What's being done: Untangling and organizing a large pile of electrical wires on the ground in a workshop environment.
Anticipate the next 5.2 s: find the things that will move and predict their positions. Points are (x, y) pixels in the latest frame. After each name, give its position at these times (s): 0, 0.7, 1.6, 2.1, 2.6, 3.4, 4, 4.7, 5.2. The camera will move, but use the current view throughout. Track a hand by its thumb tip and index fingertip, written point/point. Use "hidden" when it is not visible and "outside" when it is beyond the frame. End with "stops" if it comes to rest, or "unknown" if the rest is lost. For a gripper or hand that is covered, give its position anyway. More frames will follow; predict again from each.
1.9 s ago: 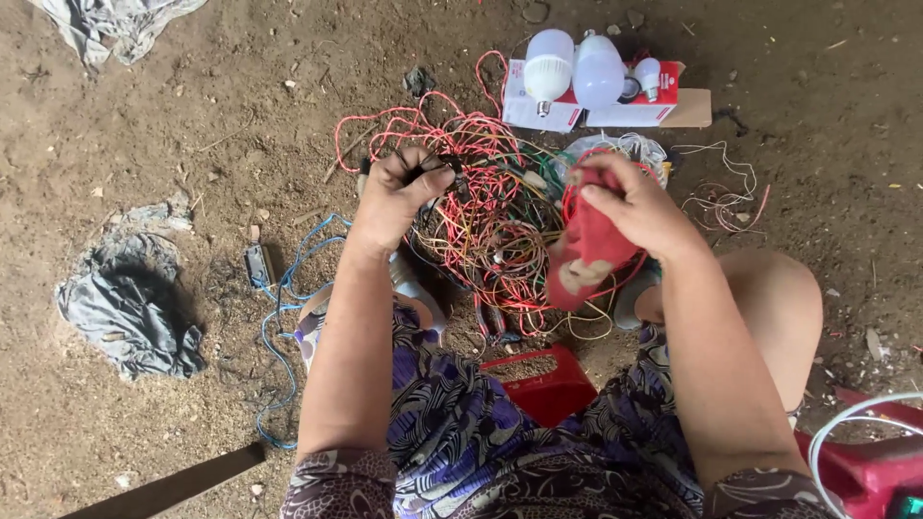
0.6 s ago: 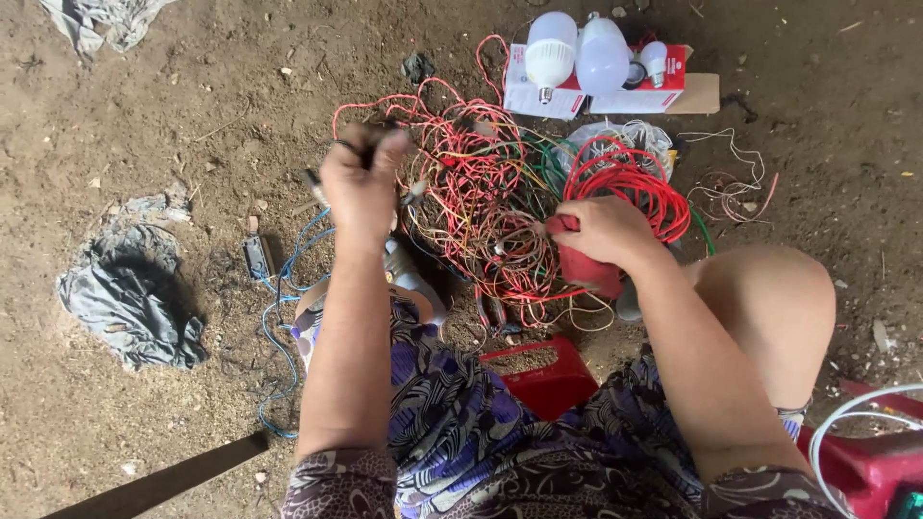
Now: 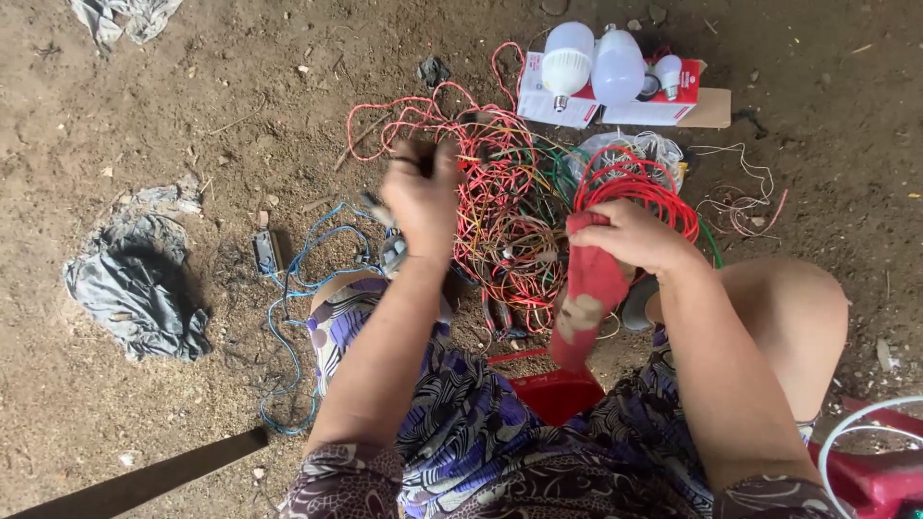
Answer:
black cable bundle: (415, 159) (505, 184) (374, 138) (507, 189) (509, 200) (451, 165) (512, 194) (480, 172) (392, 156)
red cloth rag: (588, 285) (588, 273) (614, 272) (584, 266) (574, 249) (595, 248) (569, 222) (617, 223) (646, 217)
left hand: (445, 144)/(439, 150) (542, 193)/(539, 193) (373, 114)/(374, 124) (539, 201)/(527, 197) (541, 228)/(537, 215) (492, 184)/(495, 184) (547, 200)/(533, 206) (514, 201)/(494, 212) (417, 135)/(419, 166)
right hand: (573, 241)/(572, 237) (570, 251)/(572, 240) (590, 249)/(598, 233) (568, 244)/(584, 231) (567, 232)/(578, 202) (604, 183)/(584, 170) (579, 197)/(593, 178) (633, 188)/(645, 164) (656, 187)/(670, 164)

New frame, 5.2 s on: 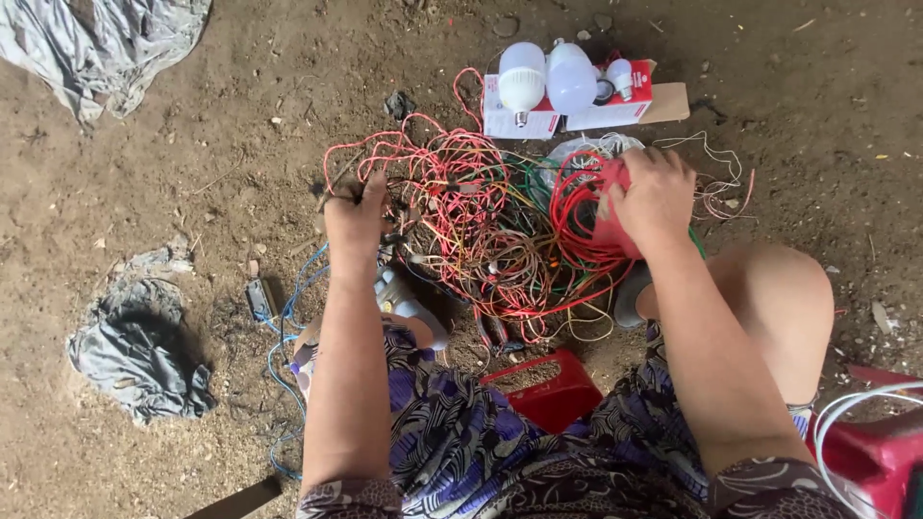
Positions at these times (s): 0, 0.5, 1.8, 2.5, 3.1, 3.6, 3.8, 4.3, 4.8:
black cable bundle: (353, 195) (491, 216) (477, 209) (352, 183) (489, 219) (509, 228) (484, 210) (445, 181) (467, 194)
red cloth rag: (611, 216) (567, 278) (521, 265) (595, 238) (549, 264) (540, 286) (552, 267) (607, 234) (555, 257)
left hand: (374, 173)/(381, 200) (526, 224)/(526, 207) (514, 213)/(511, 210) (392, 178)/(387, 193) (538, 233)/(520, 217) (535, 244)/(531, 229) (516, 211)/(510, 219) (465, 181)/(471, 183) (496, 196)/(502, 199)
right hand: (617, 187)/(625, 164) (540, 243)/(536, 221) (524, 226)/(532, 200) (587, 212)/(595, 185) (544, 238)/(548, 211) (542, 244)/(549, 218) (549, 246)/(551, 186) (587, 225)/(604, 189) (550, 252)/(533, 209)

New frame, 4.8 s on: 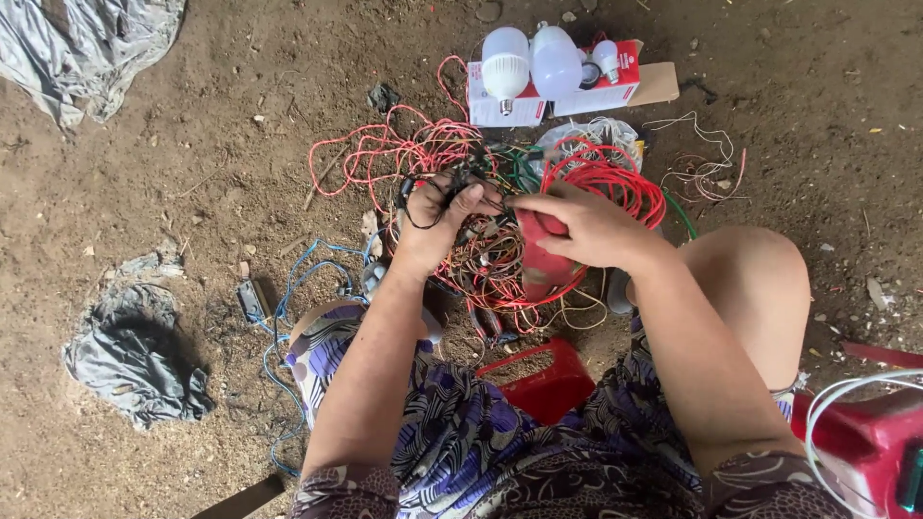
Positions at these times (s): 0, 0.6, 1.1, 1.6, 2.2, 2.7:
black cable bundle: (450, 187) (427, 165) (429, 174) (396, 174) (354, 175) (335, 177)
red cloth rag: (542, 248) (537, 222) (540, 273) (567, 243) (551, 245) (544, 227)
left hand: (480, 188)/(486, 191) (439, 167)/(452, 172) (452, 177)/(465, 181) (418, 167)/(431, 168) (355, 158)/(366, 155) (360, 157)/(366, 164)
right hand: (537, 243)/(518, 200) (535, 227)/(517, 185) (532, 230)/(553, 230) (541, 229)/(556, 199) (547, 224)/(555, 208) (567, 207)/(571, 179)

